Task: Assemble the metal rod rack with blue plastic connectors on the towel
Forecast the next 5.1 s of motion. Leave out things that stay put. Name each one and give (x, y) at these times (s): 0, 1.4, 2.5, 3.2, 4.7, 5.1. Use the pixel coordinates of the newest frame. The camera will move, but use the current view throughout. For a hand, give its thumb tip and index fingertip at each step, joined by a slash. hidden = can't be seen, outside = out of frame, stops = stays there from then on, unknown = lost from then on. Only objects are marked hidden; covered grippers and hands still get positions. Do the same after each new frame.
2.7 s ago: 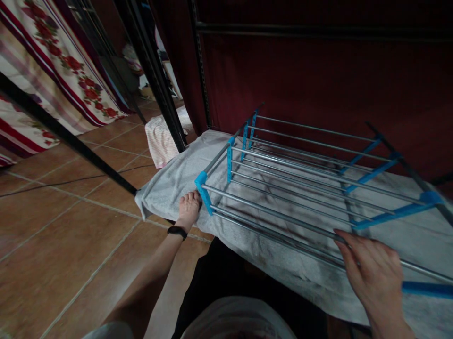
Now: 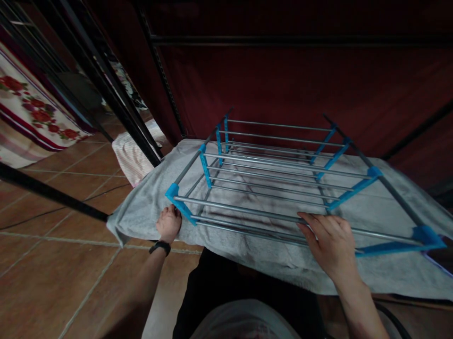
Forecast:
silver metal rod: hidden (180, 158) (153, 137) (239, 210) (238, 230) (231, 231)
left hand: (178, 212)/(176, 210) (176, 211)/(175, 215) (177, 224)/(174, 236) (190, 226)/(186, 236) (193, 226)/(191, 231) (202, 226)/(198, 231)
right hand: (300, 225)/(298, 215) (301, 223)/(298, 215) (304, 223)/(299, 214) (305, 224)/(299, 214) (315, 228)/(303, 210) (332, 239)/(338, 226)

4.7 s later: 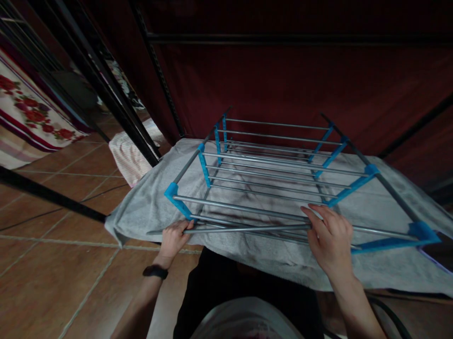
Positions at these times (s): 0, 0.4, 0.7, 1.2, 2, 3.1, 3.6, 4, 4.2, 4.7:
silver metal rod: (237, 229) (231, 230) (241, 232) (248, 231) (261, 230) (262, 228) (261, 228) (270, 229) (271, 228) (275, 227)
left hand: (192, 225)/(190, 230) (201, 226)/(197, 230) (209, 227)/(210, 229) (217, 231)/(216, 232) (239, 233)/(235, 231) (246, 230)/(241, 226) (246, 230)/(241, 225) (248, 228)/(241, 225) stops
right hand: (314, 225)/(302, 208) (331, 236)/(336, 222) (352, 239)/(390, 227) (377, 247)/(437, 242) (373, 243)/(396, 234) (367, 243)/(390, 235) (367, 243)/(390, 236) unknown

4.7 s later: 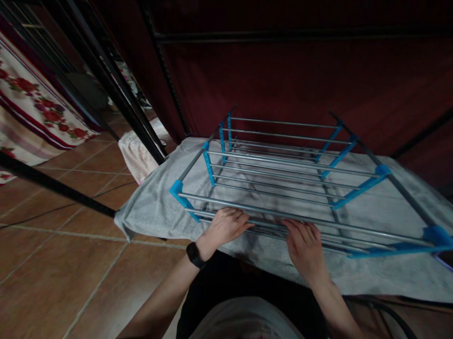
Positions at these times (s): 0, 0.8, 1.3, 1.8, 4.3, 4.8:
silver metal rod: (279, 227) (284, 225) (285, 226) (293, 220) (286, 224) (264, 216)
left hand: (253, 226)/(244, 224) (173, 192)/(191, 196) (169, 192)/(184, 200) (169, 191)/(182, 200) (176, 193)/(193, 202) unknown
right hand: (292, 235)/(282, 223) (272, 228)/(264, 219) (241, 222)/(230, 212) (242, 213)/(235, 209) (239, 218)/(228, 209) (265, 222)/(255, 215)

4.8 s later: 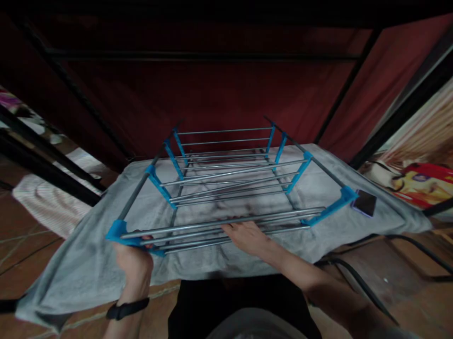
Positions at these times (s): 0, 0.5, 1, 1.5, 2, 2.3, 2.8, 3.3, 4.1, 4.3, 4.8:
right hand: (231, 232)/(221, 229) (284, 235)/(272, 223) (333, 225)/(338, 215) (322, 217)/(321, 208) (321, 220)/(317, 209) (321, 220)/(317, 208) (320, 221)/(316, 209) (318, 221)/(317, 208) (326, 208)/(335, 193) stops

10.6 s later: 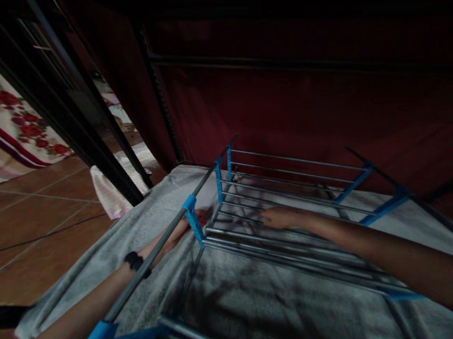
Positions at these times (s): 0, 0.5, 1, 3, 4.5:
silver metal rod: (287, 227) (282, 228) (284, 208) (311, 189) (300, 184)
right hand: (266, 223)/(266, 226) (252, 225)/(247, 223) (259, 206)/(257, 204) (253, 179)/(252, 176) (252, 176)/(250, 173)

